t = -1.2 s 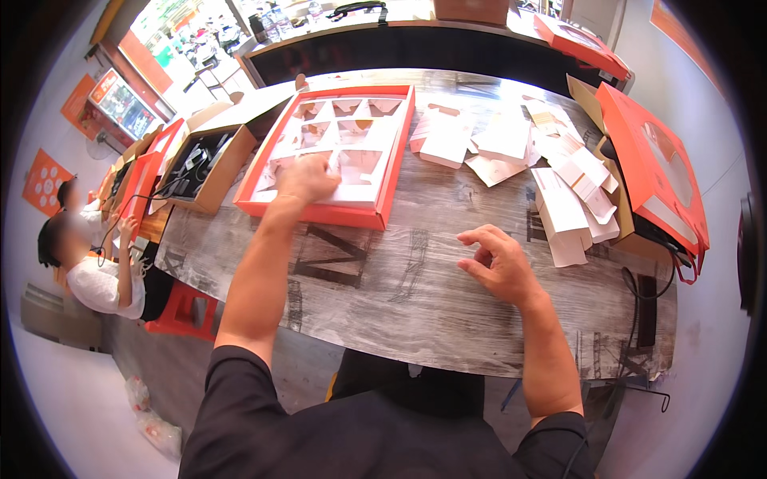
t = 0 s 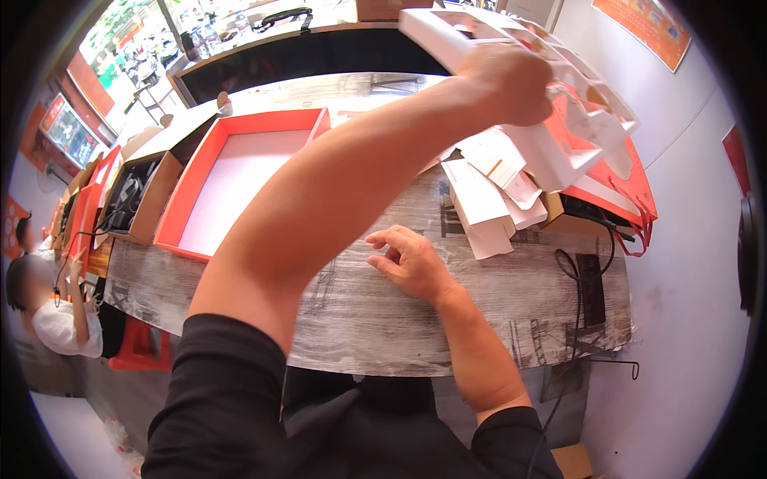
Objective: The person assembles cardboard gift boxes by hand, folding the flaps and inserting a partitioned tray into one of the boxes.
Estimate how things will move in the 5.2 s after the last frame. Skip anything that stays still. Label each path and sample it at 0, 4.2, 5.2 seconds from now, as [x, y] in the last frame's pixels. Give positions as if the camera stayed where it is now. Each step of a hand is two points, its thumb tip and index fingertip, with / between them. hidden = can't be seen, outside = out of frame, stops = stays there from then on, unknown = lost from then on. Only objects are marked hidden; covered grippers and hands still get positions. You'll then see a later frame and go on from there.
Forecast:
white partitioned tray insert: [527, 86] [564, 113] [564, 113]
left hand: [538, 99]/[523, 93] [304, 412]/[319, 401] [306, 233]/[297, 231]
right hand: [369, 261]/[369, 243] [384, 254]/[382, 237] [380, 252]/[379, 235]

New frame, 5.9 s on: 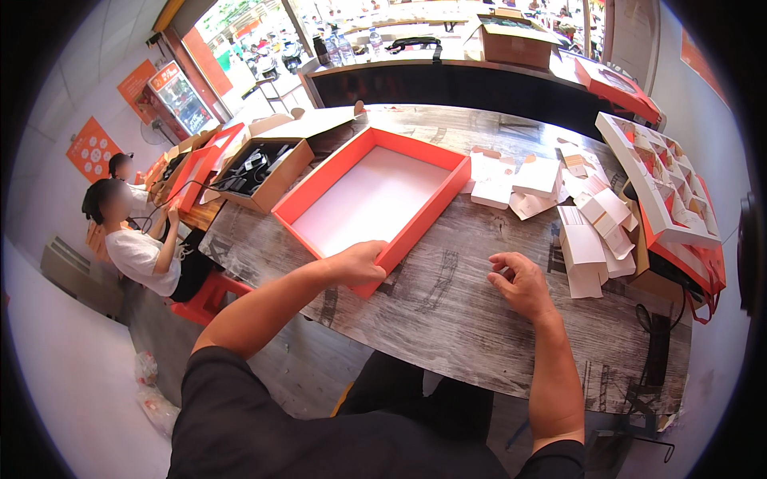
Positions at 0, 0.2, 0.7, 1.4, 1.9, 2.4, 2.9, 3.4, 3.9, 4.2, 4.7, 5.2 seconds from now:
orange cardboard gift box with white interior: [373, 204] [374, 209] [374, 226] [380, 227] [376, 228] [375, 229] [368, 228] [369, 226] [370, 244] [368, 247] [372, 245] [376, 248]
left hand: [381, 273]/[392, 266] [367, 281]/[389, 268] [328, 310]/[360, 292] [346, 306]/[365, 288] [358, 305]/[354, 265] [383, 311]/[384, 305] [408, 351]/[412, 320] [303, 292]/[318, 273] [360, 322]/[368, 306] [406, 336]/[409, 306] [435, 343]/[442, 307] [309, 245]/[311, 211]
right hand: [490, 277]/[493, 262] [491, 276]/[493, 260] [484, 279]/[494, 239] [469, 295]/[473, 245] [472, 290]/[484, 238] [470, 285]/[477, 251] [479, 285]/[482, 279] [477, 284]/[477, 257] [465, 301]/[467, 261] [469, 294]/[475, 256] [474, 290]/[485, 241] [473, 292]/[479, 246]

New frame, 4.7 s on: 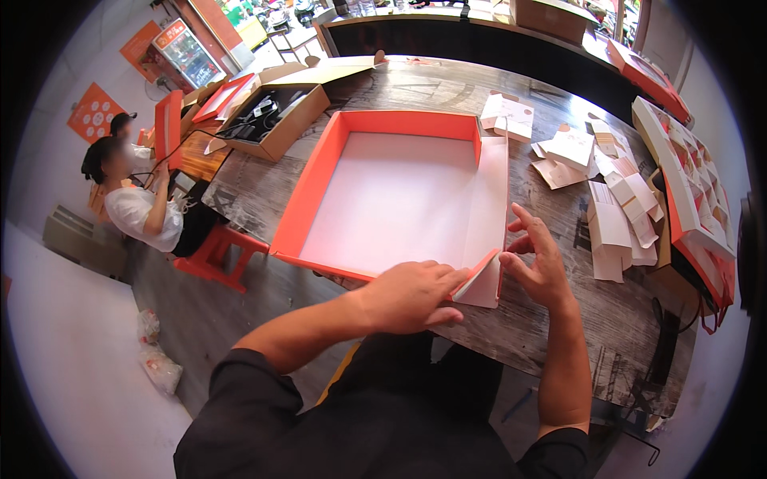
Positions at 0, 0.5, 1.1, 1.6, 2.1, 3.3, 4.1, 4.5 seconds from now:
orange cardboard gift box with white interior: [392, 199] [395, 203] [398, 204] [392, 203] [390, 215] [409, 251] [411, 253] [408, 257]
left hand: [454, 310]/[464, 271] [320, 196]/[325, 159] [329, 183]/[340, 158] [318, 183]/[330, 168] [288, 216]/[307, 205] [316, 310]/[337, 310] [317, 319]/[339, 317] [317, 325]/[338, 323]
right hand: [500, 257]/[515, 206] [497, 259]/[507, 210] [498, 260]/[508, 212] [512, 258]/[512, 212] [549, 249]/[538, 226] [566, 231]/[562, 213] stops

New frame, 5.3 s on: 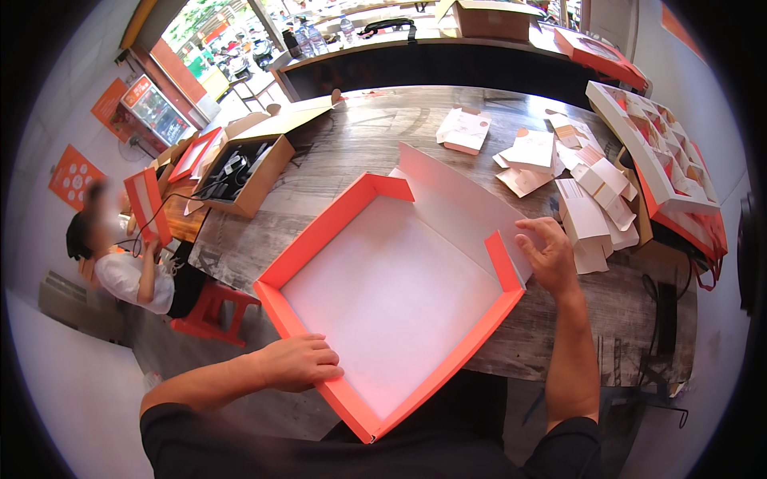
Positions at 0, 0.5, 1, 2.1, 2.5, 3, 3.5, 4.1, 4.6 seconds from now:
orange cardboard gift box with white interior: [389, 302] [388, 304] [386, 308] [401, 267] [390, 247] [388, 251] [386, 250] [393, 244] [393, 242]
left hand: [322, 378]/[339, 374] [328, 407]/[348, 376] [326, 415]/[345, 378] [326, 352]/[337, 313] [282, 315]/[275, 300] [285, 345]/[273, 319] [299, 343]/[282, 321] [300, 339]/[280, 320] [281, 344]/[280, 320]
right hand: [519, 238]/[522, 225] [505, 257]/[518, 246] [507, 252]/[512, 242] [522, 236]/[529, 226] [522, 237]/[531, 225] [527, 236]/[531, 227] [532, 235]/[532, 223] [538, 235]/[535, 221] [540, 235]/[536, 218]

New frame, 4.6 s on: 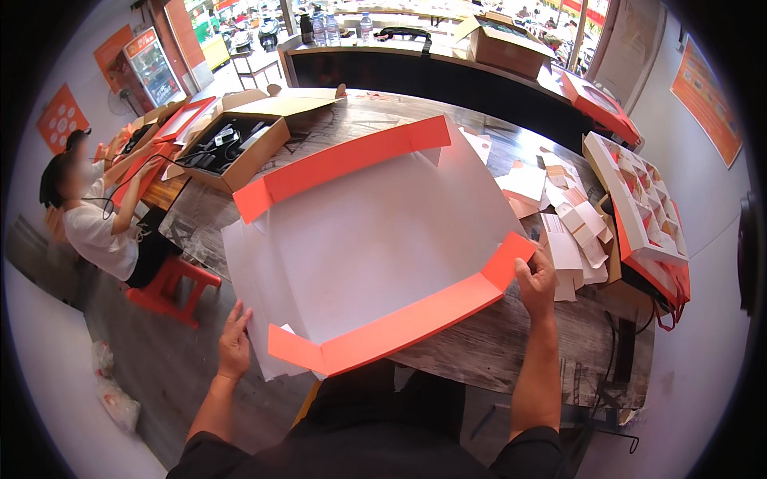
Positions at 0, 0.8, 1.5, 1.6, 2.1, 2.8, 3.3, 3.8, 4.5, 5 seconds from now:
orange cardboard gift box with white interior: [378, 245] [359, 263] [352, 267] [347, 272] [347, 271] [344, 274] [332, 262] [351, 263] [360, 241] [364, 242]
left hand: [244, 333]/[246, 308] [251, 329]/[224, 308] [246, 328]/[220, 304] [241, 330]/[219, 304] [232, 330]/[218, 300] [229, 304]/[238, 308] [221, 287]/[243, 291] [243, 275]/[216, 261] [277, 241]/[260, 220] [274, 236]/[263, 224]
right hand: [517, 260]/[515, 244] [527, 254]/[516, 256] [506, 275]/[507, 257] [501, 276]/[499, 258] [501, 284]/[495, 269] [500, 294]/[490, 272] [508, 286]/[495, 268] [504, 286]/[497, 266] [512, 273]/[495, 266] [508, 288]/[498, 275]

